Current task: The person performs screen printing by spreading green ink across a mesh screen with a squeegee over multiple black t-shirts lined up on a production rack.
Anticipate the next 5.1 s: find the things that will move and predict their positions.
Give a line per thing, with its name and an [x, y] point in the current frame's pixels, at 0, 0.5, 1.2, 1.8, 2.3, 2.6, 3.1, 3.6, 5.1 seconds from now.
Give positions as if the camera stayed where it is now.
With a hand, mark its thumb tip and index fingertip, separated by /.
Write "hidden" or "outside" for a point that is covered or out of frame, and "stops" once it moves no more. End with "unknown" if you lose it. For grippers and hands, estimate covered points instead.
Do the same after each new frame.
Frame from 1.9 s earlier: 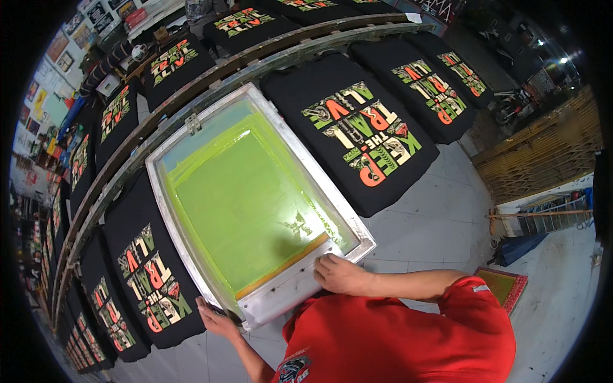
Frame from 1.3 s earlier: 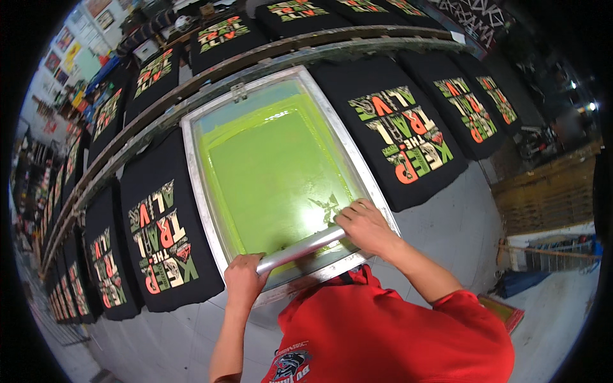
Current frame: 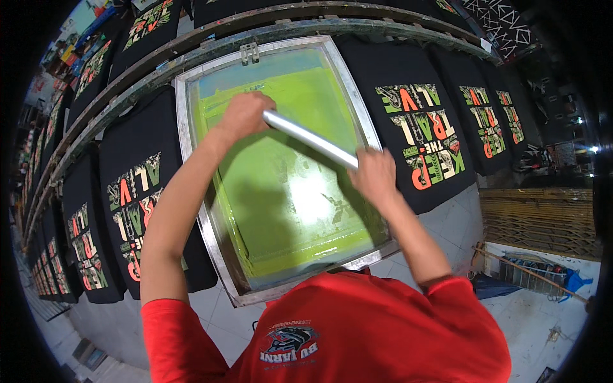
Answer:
aluminum squeegee: [310, 142] [280, 181] [246, 104] [288, 185] [259, 94] [262, 105] [312, 262] [316, 268] [313, 259]
left hand: [270, 121]/[268, 113] [239, 141]/[246, 134] [218, 141]/[204, 130] [316, 247]/[290, 240] [217, 111]/[214, 100] [229, 124]/[216, 113] [273, 284]/[272, 270] [285, 293]/[277, 278] [278, 288]/[273, 271]
right hand: [350, 169]/[359, 160] [313, 222]/[324, 212] [292, 74]/[283, 73] [280, 126]/[276, 129] [304, 88]/[305, 77] [313, 100]/[312, 89] [365, 250]/[361, 245] [362, 259]/[362, 250] [364, 250]/[358, 243]

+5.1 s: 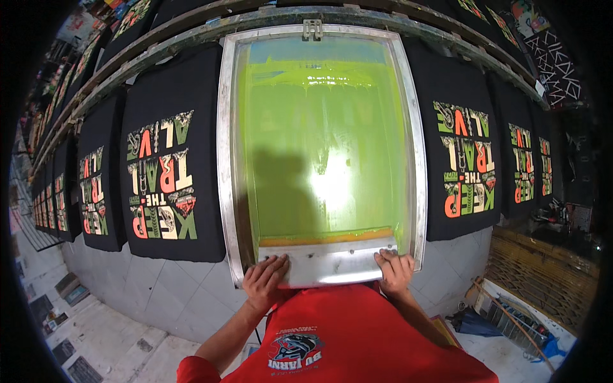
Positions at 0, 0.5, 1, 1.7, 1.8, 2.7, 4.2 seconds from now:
aluminum squeegee: [329, 259] [320, 85] [329, 230] [330, 266] [330, 261] [286, 279] [174, 262]
metal-framed green printing screen: [322, 148] [322, 148] [322, 148] [325, 158] [327, 153] [274, 161] [168, 168]
left hand: [287, 279]/[287, 262] [274, 97]/[268, 82] [268, 243]/[269, 225] [244, 270]/[230, 260] [227, 260]/[231, 261] [185, 252]/[196, 254] [125, 231]/[128, 225]
right hand: [382, 262]/[378, 254] [371, 96]/[369, 80] [384, 232]/[381, 218] [400, 261]/[420, 242] [416, 244]/[427, 235] [393, 215]/[394, 218] [210, 241]/[226, 229]

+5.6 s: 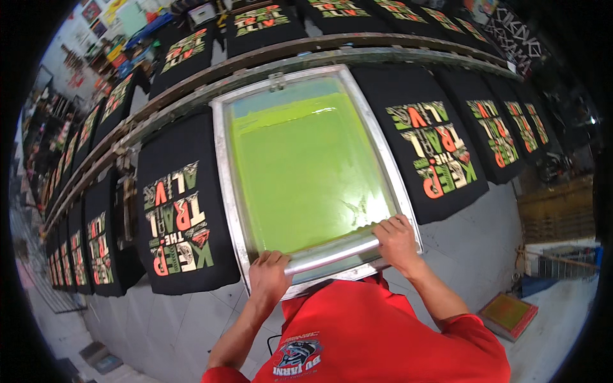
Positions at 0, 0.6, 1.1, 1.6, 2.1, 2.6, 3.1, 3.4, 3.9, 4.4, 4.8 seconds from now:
aluminum squeegee: [331, 253] [280, 111] [327, 244] [333, 273] [304, 172] [284, 109] [334, 257] [333, 256] [321, 222] [276, 109] [334, 263]
left hand: [289, 271]/[288, 260] [250, 123]/[244, 112] [284, 269]/[284, 253] [301, 299]/[292, 284] [265, 197]/[268, 182] [257, 123]/[245, 111] [291, 283]/[294, 267] [294, 281]/[292, 265] [280, 252]/[284, 231] [245, 122]/[233, 117] [291, 290]/[293, 272]
right hand: [381, 237]/[376, 233] [323, 103]/[321, 97] [378, 230]/[373, 226] [386, 262]/[381, 256] [351, 161]/[345, 157] [323, 104]/[323, 96] [384, 245]/[379, 241] [387, 245]/[379, 238] [373, 212]/[365, 206] [315, 103]/[314, 87] [389, 252]/[379, 245]

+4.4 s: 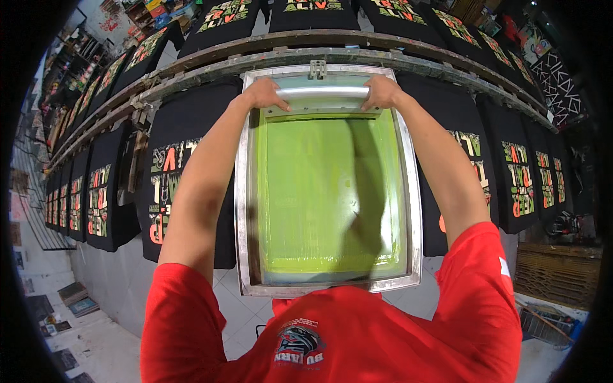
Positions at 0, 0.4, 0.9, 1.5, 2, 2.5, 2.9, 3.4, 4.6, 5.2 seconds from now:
aluminum squeegee: [323, 101] [337, 273] [337, 263] [318, 94] [336, 274] [333, 282] [336, 276] [337, 279] [191, 270] [196, 261]
metal-framed green printing screen: [327, 176] [327, 176] [327, 176] [327, 176] [327, 176] [327, 176] [336, 183] [334, 178] [203, 185] [205, 181]
left hand: [287, 105]/[276, 96] [287, 286]/[295, 270] [299, 282]/[298, 264] [281, 101]/[271, 88] [288, 290]/[294, 280] [303, 301]/[297, 284] [237, 260]/[245, 269] [237, 236]/[240, 245] [143, 232]/[149, 241] [148, 231]/[154, 234]
right hand: [364, 107]/[367, 90] [392, 278]/[385, 269] [382, 270]/[381, 259] [361, 106]/[364, 90] [389, 279]/[379, 267] [370, 297]/[374, 275] [419, 254]/[427, 250] [424, 220]/[431, 218] [259, 232]/[278, 238] [251, 228]/[274, 228]

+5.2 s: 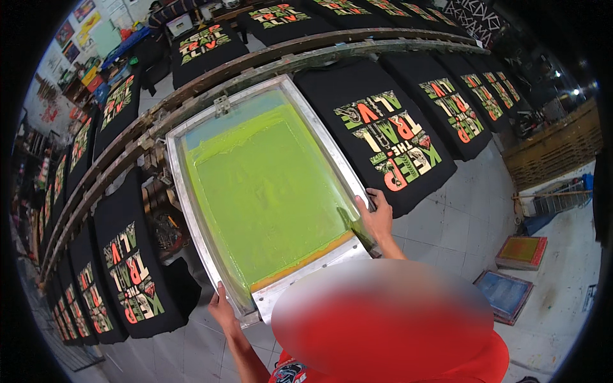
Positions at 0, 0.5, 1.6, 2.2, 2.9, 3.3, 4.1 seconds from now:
aluminum squeegee: [308, 271] [307, 278] [307, 265] [233, 128] [309, 276] [312, 282] [236, 127]
left hand: [219, 284]/[225, 286] [213, 284]/[218, 283] [268, 290]/[266, 282] [206, 148]/[199, 139] [268, 296]/[271, 286] [275, 308]/[275, 297] [209, 147]/[197, 137]
right hand: [357, 197]/[369, 191] [342, 276]/[339, 261] [350, 244]/[345, 240] [272, 107]/[269, 107] [355, 251]/[353, 249] [359, 262]/[358, 260] [274, 116]/[274, 103]

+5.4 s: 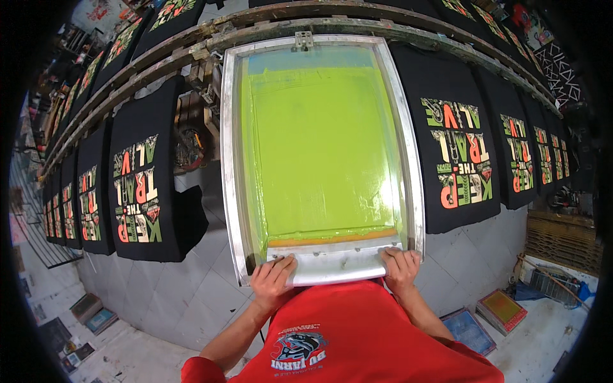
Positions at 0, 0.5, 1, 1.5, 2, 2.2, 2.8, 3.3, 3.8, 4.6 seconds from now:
aluminum squeegee: [335, 259] [323, 115] [328, 176] [333, 257] [317, 81] [309, 69] [332, 258] [332, 257] [332, 254] [243, 326]
metal-framed green printing screen: [321, 152] [321, 152] [321, 152] [321, 152] [321, 152] [321, 152] [321, 152] [323, 159] [320, 153] [183, 245]
left hand: [290, 275]/[293, 260] [273, 122]/[280, 109] [267, 185]/[269, 172] [291, 279]/[291, 262] [274, 89]/[268, 79] [270, 78]/[256, 65] [294, 281]/[291, 270] [228, 254]/[230, 255] [219, 219]/[231, 228] [166, 341]/[172, 332]
right hand: [386, 258]/[385, 254] [375, 112]/[371, 106] [387, 174]/[388, 169] [385, 258]/[381, 249] [364, 84]/[363, 73] [356, 77]/[358, 59] [376, 267]/[378, 253] [412, 242]/[426, 236] [419, 188]/[423, 191] [262, 253]/[282, 236]

